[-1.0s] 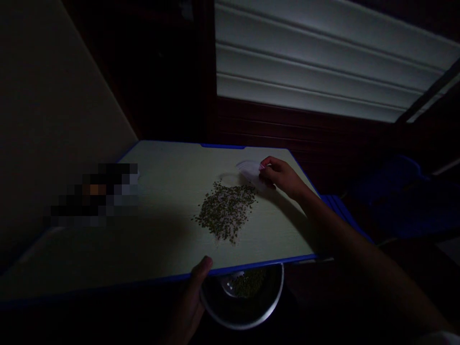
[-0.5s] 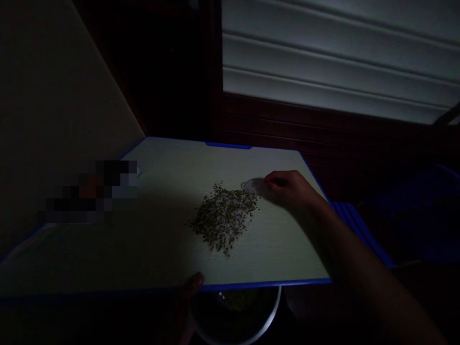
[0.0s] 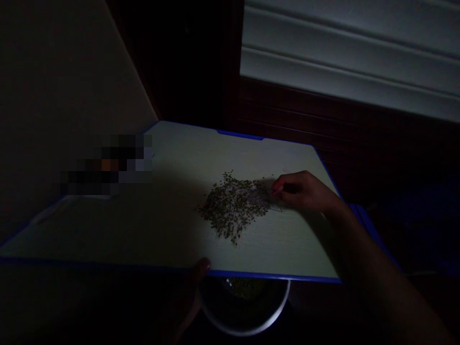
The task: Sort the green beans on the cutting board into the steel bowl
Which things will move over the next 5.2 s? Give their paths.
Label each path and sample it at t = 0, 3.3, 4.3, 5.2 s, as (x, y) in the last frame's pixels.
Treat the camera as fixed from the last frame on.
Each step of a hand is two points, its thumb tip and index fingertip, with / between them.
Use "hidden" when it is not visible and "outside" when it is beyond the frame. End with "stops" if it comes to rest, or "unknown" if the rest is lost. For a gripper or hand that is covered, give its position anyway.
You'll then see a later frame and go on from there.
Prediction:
clear plastic protractor: (263, 196) (299, 233) (279, 252) (269, 249)
steel bowl: (244, 298) (253, 295) (255, 299) (254, 299)
left hand: (210, 259)/(205, 262) (222, 254)/(223, 250) (223, 257)/(226, 245) (223, 256)/(228, 249)
right hand: (276, 197)/(273, 198) (302, 227)/(304, 229) (286, 244)/(286, 242) (269, 238)/(271, 241)

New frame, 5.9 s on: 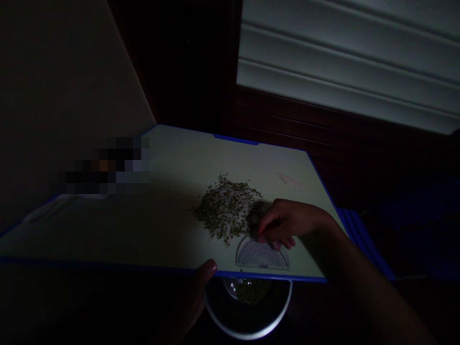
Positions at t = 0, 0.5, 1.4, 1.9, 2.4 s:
clear plastic protractor: (262, 255) (279, 225) (293, 223) (286, 189) (281, 205)
left hand: (215, 257)/(218, 252) (215, 260)/(214, 261) (210, 261)/(211, 257) (206, 262)/(203, 254) (208, 262)/(204, 254)
right hand: (261, 244)/(262, 247) (279, 214)/(280, 218) (292, 213)/(290, 216) (293, 181)/(287, 183) (281, 196)/(275, 197)

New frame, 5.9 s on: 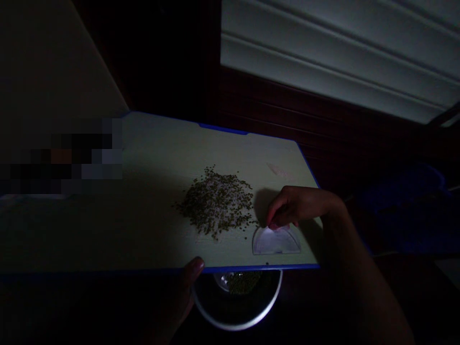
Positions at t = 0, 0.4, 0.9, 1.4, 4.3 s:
clear plastic protractor: (276, 241) (272, 250) (271, 247) (277, 220) (263, 245)
right hand: (274, 230)/(268, 231) (271, 237)/(265, 240) (272, 235)/(266, 238) (279, 208)/(277, 209) (263, 233)/(256, 235)

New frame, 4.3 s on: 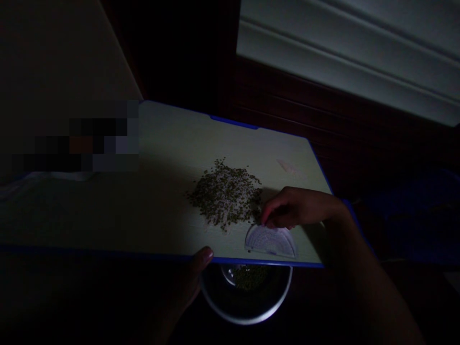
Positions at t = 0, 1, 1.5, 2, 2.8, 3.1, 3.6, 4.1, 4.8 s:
clear plastic protractor: (270, 241) (285, 198) (288, 211) (281, 226) (277, 236) (275, 239) (272, 247) (287, 206) (283, 211)
right hand: (271, 229)/(263, 231) (291, 189)/(288, 191) (286, 202)/(283, 203) (278, 216)/(275, 218) (275, 225)/(271, 227) (274, 228)/(270, 231) (276, 232)/(269, 236) (288, 196)/(286, 198) (283, 202)/(281, 203)

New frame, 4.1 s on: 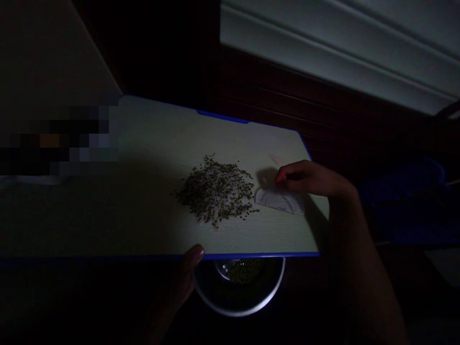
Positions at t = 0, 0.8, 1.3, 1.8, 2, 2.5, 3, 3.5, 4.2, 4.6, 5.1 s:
clear plastic protractor: (278, 199) (274, 205) (274, 206) (276, 209) (278, 205) (275, 217) (268, 233) (263, 238) (273, 222) (264, 239) (272, 211)
right hand: (279, 190)/(277, 192) (274, 195)/(272, 197) (273, 196)/(270, 198) (274, 199)/(272, 201) (274, 197)/(272, 199) (269, 207)/(265, 208) (263, 221)/(262, 223) (265, 224)/(263, 226) (267, 209)/(268, 213) (260, 230)/(259, 231) (273, 199)/(272, 202)

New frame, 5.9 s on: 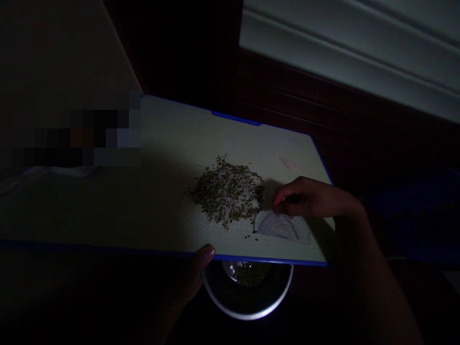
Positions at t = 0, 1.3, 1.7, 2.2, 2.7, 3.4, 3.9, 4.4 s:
clear plastic protractor: (277, 226) (274, 225) (274, 226) (280, 229) (279, 247) (280, 236) (278, 249) (277, 237)
right hand: (277, 213)/(277, 217) (273, 211)/(273, 214) (271, 214)/(270, 217) (277, 218)/(275, 220) (273, 233)/(273, 236) (273, 226)/(271, 227) (274, 234)/(272, 236) (276, 225)/(275, 228)

